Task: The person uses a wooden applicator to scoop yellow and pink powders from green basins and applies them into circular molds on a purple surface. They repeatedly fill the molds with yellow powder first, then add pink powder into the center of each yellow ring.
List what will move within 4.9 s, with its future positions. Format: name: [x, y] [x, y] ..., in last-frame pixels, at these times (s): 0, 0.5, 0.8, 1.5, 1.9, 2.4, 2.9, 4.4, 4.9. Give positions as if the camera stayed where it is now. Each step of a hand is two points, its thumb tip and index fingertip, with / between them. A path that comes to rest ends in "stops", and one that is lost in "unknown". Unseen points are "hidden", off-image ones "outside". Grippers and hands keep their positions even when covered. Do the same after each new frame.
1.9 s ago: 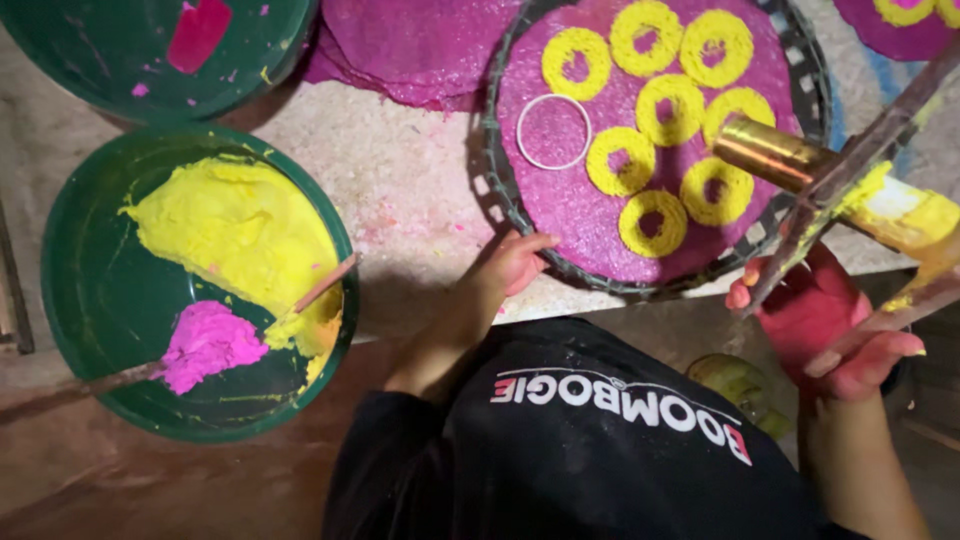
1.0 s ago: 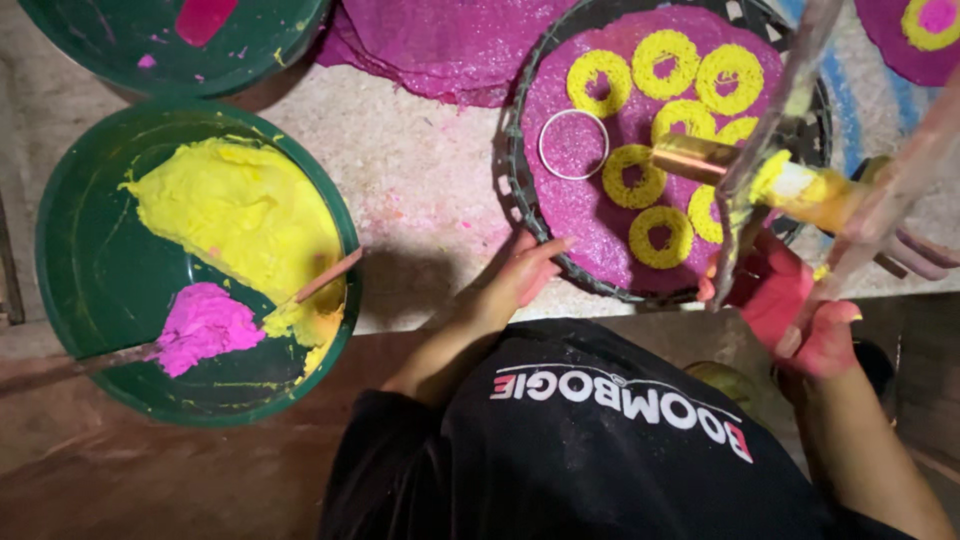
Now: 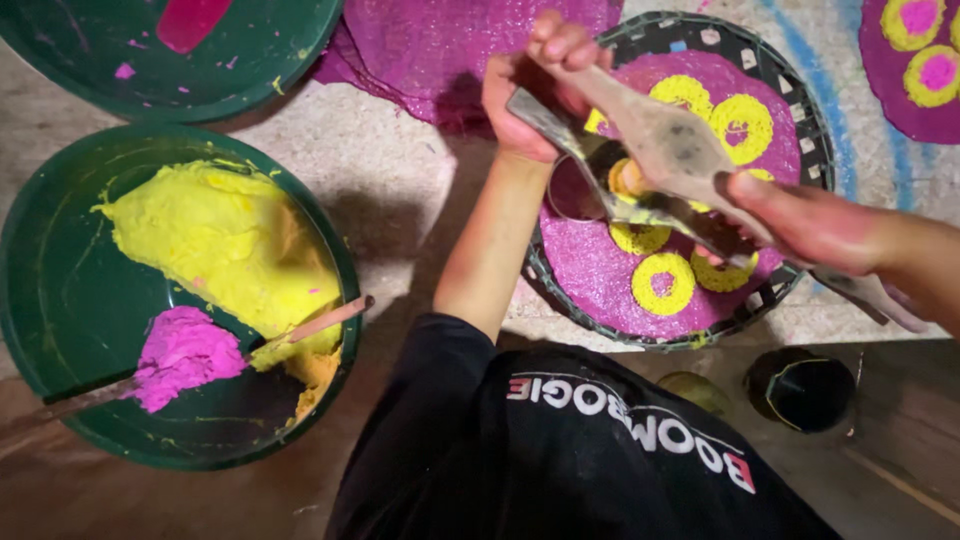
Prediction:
wooden press with brass tube and yellow dough: [653, 168] [627, 164] [612, 137] [770, 169] [849, 238] [810, 247] [647, 217] [621, 183] [748, 232]
white ring mold: [578, 189] [578, 189] [578, 189] [572, 181] [600, 210] [591, 246] [589, 242] [589, 242] [594, 249]
left hand: [514, 60]/[537, 38] [489, 68]/[520, 59] [483, 31]/[511, 31] [585, 187]/[556, 101] [594, 254]/[576, 162] [594, 281]/[584, 188] [508, 119]/[544, 137] [509, 145]/[532, 126] [609, 283]/[584, 208]
right hand: [736, 181]/[713, 224] [685, 179]/[682, 236] [668, 169]/[667, 200] [857, 218]/[783, 245] [926, 317]/[794, 275] [889, 326]/[767, 294] [701, 231]/[698, 285] [665, 221]/[677, 209] [794, 317]/[731, 269]

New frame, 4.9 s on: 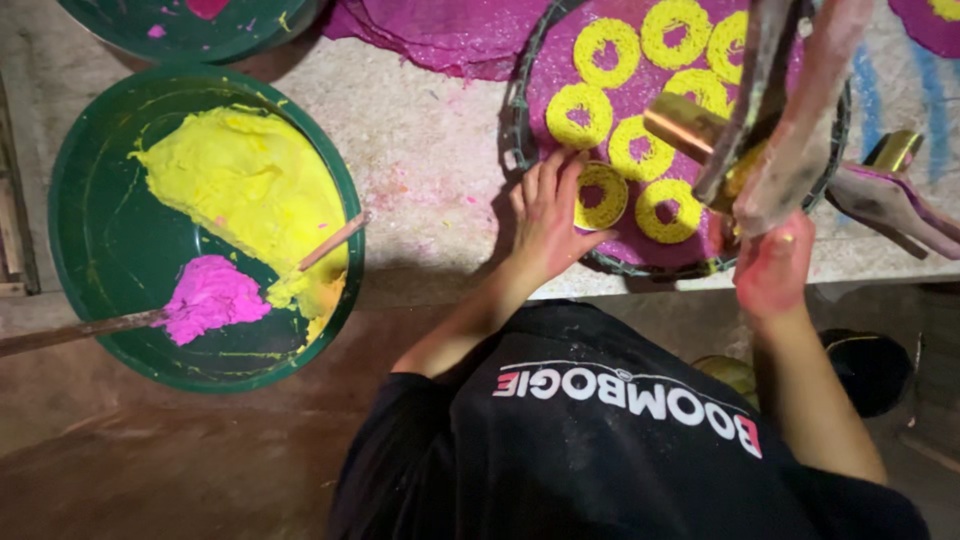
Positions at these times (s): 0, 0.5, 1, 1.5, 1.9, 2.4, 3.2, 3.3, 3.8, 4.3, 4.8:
wooden press with brass tube and yellow dough: [750, 158] [796, 180] [782, 181] [780, 179] [757, 155] outside outside stops
wooden press with brass tube and pink dough: [885, 198] [885, 198] [885, 198] [885, 198] [885, 198] [885, 198] [887, 192] [907, 209] [714, 112] [605, 79] [636, 76]
white ring mold: [594, 197] [599, 196] [600, 202] [603, 201] [576, 187] [454, 246] [438, 252] stops
round black woven tray with purple liner: [675, 120] [675, 120] [675, 120] [675, 120] [675, 120] [675, 120] [675, 121] [674, 125] [672, 96] stops
left hand: [613, 234]/[582, 154] [629, 230]/[615, 178] [631, 231]/[621, 178] [621, 240]/[609, 166] [592, 230]/[543, 150] [486, 268]/[430, 214] [572, 186]/[553, 121] [595, 183]/[585, 119] outside outside outside/[556, 2]
right hand: [798, 241]/[737, 204] [822, 277]/[764, 239] [805, 274]/[753, 230] [804, 272]/[750, 226] [781, 221]/[723, 204] outside [881, 246]/[916, 226] [915, 259]/[952, 246] [766, 111]/[735, 150] [659, 69]/[670, 90] [683, 62]/[681, 94]

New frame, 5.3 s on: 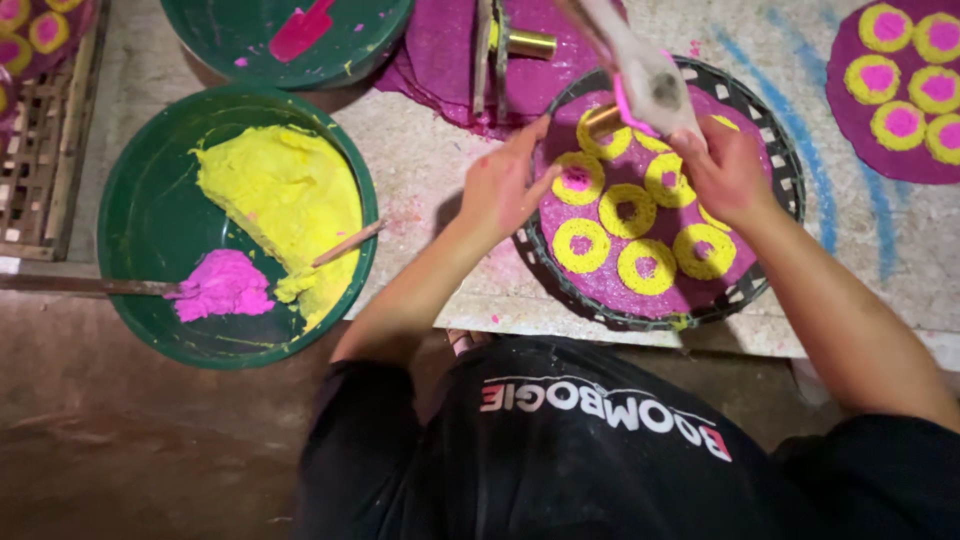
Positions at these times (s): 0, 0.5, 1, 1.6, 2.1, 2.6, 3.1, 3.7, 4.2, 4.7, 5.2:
wooden press with brass tube and pink dough: [648, 90] [433, 411] [263, 513] outside [42, 391] [62, 351] [41, 350] [47, 346] outside [10, 363] [2, 367]
long wooden spatula for pink dough: [93, 285] [93, 285] [93, 285] [93, 285] [213, 242] [242, 215] [258, 263] [253, 244] [208, 237] [263, 227] [266, 265]
left hand: [558, 172]/[530, 108] [447, 455]/[463, 412] [285, 466]/[303, 427] [91, 418]/[96, 393] [144, 358]/[143, 349] [146, 320]/[140, 313] [140, 312]/[116, 311] [143, 305]/[122, 305] [72, 332]/[45, 337] [101, 304]/[10, 332] [97, 305]/[2, 338]
right hand: [672, 134]/[678, 152] [498, 414]/[491, 330] [385, 456]/[402, 414] [122, 270]/[75, 273] [230, 300]/[233, 289] [252, 218]/[245, 217] [270, 275]/[252, 271] [275, 242]/[255, 246] [216, 248]/[201, 243] [286, 231]/[253, 229] [280, 272]/[262, 268]

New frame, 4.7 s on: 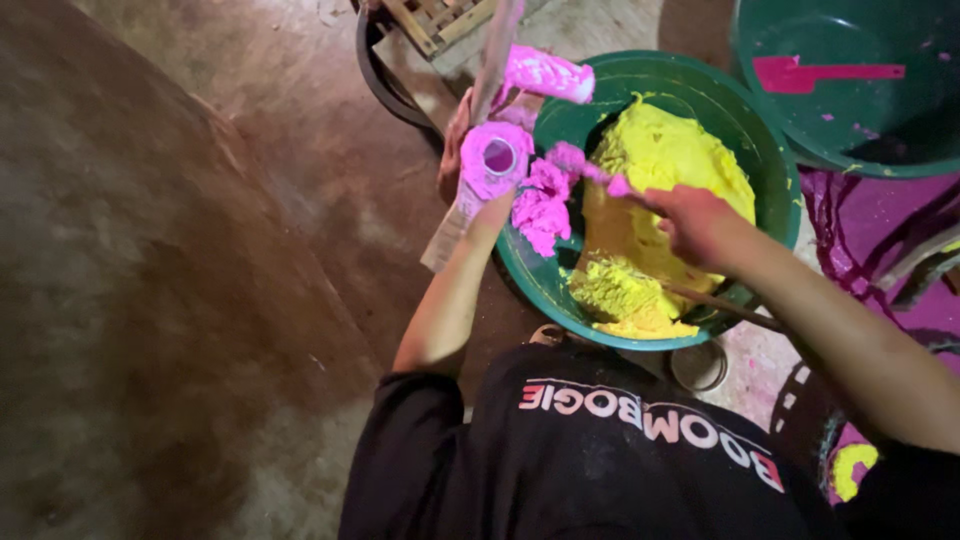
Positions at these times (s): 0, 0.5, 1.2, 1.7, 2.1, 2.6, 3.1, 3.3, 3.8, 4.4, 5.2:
wooden press with brass tube and pink dough: [498, 143] [494, 140] [570, 194] [520, 174] [545, 136] [557, 135] [613, 203] [586, 247] [593, 240] [596, 239] [511, 170]
long wooden spatula for pink dough: [638, 197] [588, 212] [727, 232] [767, 267] [642, 296] [660, 281] [820, 225] [780, 289] [798, 306] [826, 329] [770, 256]
left hand: [517, 137]/[466, 95] [514, 134]/[461, 95] [567, 208]/[560, 143] [558, 194]/[550, 164] [556, 160]/[535, 106] [565, 158]/[558, 110] [604, 224]/[605, 150] [606, 250]/[623, 221] [620, 264]/[627, 222] [605, 262]/[608, 204] [540, 183]/[540, 133]
right hand: [661, 223]/[636, 193] [604, 235]/[587, 212] [762, 248]/[715, 213] [773, 294]/[753, 249] [653, 301]/[635, 255] [664, 280]/[643, 237] [736, 258]/[690, 217] [668, 304]/[652, 263] [678, 303]/[658, 268] [694, 312]/[673, 271] [686, 319]/[706, 229]

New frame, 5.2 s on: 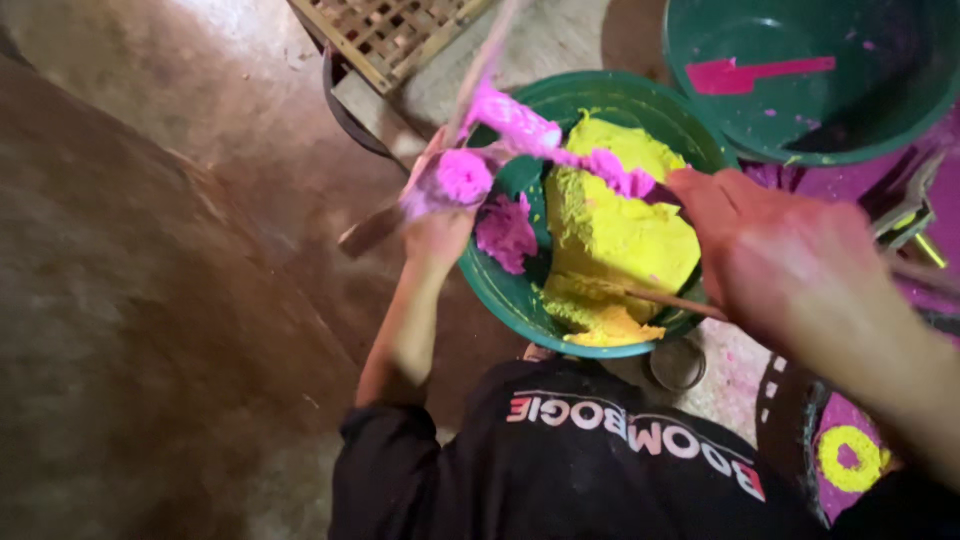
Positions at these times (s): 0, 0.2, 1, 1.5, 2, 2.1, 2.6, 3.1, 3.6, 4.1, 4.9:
wooden press with brass tube and pink dough: [468, 165] [504, 153] [464, 163] [460, 173] [529, 177] [517, 178] [370, 184] [643, 255] [868, 460] [934, 524] [893, 465]
long wooden spatula for pink dough: [682, 199] [575, 207] [696, 144] [655, 153] [591, 156] [586, 161] [634, 219] [619, 216] [601, 213] stops
left hand: [494, 174]/[490, 130] [505, 172]/[485, 129] [468, 209]/[464, 162] [481, 232]/[484, 190] [556, 224]/[550, 178] [543, 222]/[540, 179] [414, 200]/[402, 183] [602, 316]/[627, 303] [810, 462]/[835, 435] [876, 530]/[905, 509] [869, 317]/[892, 327]
right hand: [630, 274]/[637, 190] [603, 243]/[575, 188] [688, 172]/[676, 132] [651, 169]/[633, 134] [597, 185]/[589, 152] [586, 188]/[577, 161] [581, 234]/[574, 234] [756, 185]/[700, 142] outside outside [916, 538]/outside

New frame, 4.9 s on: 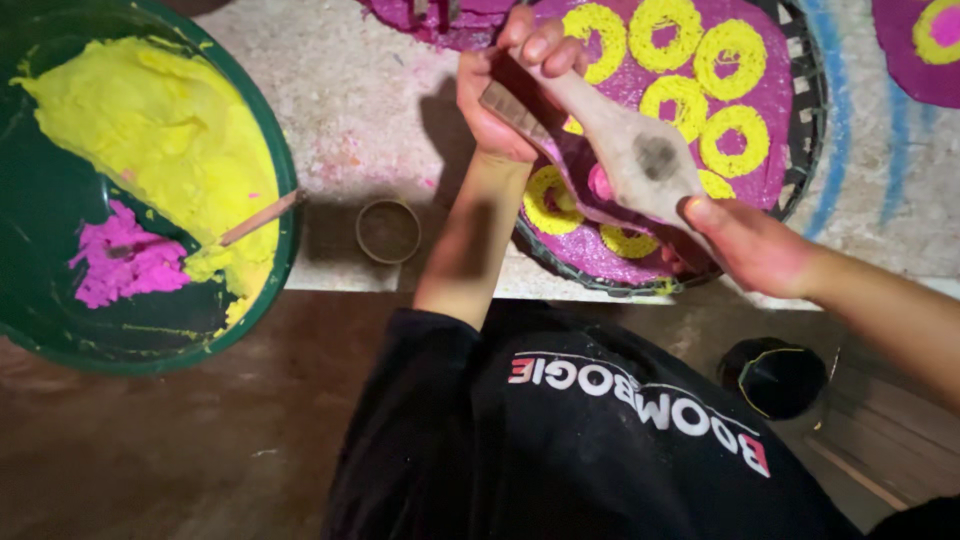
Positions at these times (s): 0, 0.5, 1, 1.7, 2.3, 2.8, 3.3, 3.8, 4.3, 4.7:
wooden press with brass tube and pink dough: [630, 168] [616, 158] [643, 92] [690, 124] [690, 118] [728, 173] [708, 165] [859, 227] [874, 214] [785, 168]
left hand: [486, 54]/[510, 46] [474, 32]/[512, 26] outside outside outside [611, 45]/[633, 52] [605, 20]/[638, 36] [558, 254]/[509, 202] [504, 154]/[492, 106] [513, 111]/[493, 67]
right hand: [695, 203]/[665, 241] [672, 197]/[656, 227] [689, 126]/[669, 155] [759, 158]/[704, 208] [732, 153]/[712, 201] [782, 211]/[752, 264] [751, 205]/[723, 236] [905, 324]/[797, 252] [921, 311]/[803, 251] [828, 241]/[734, 224]

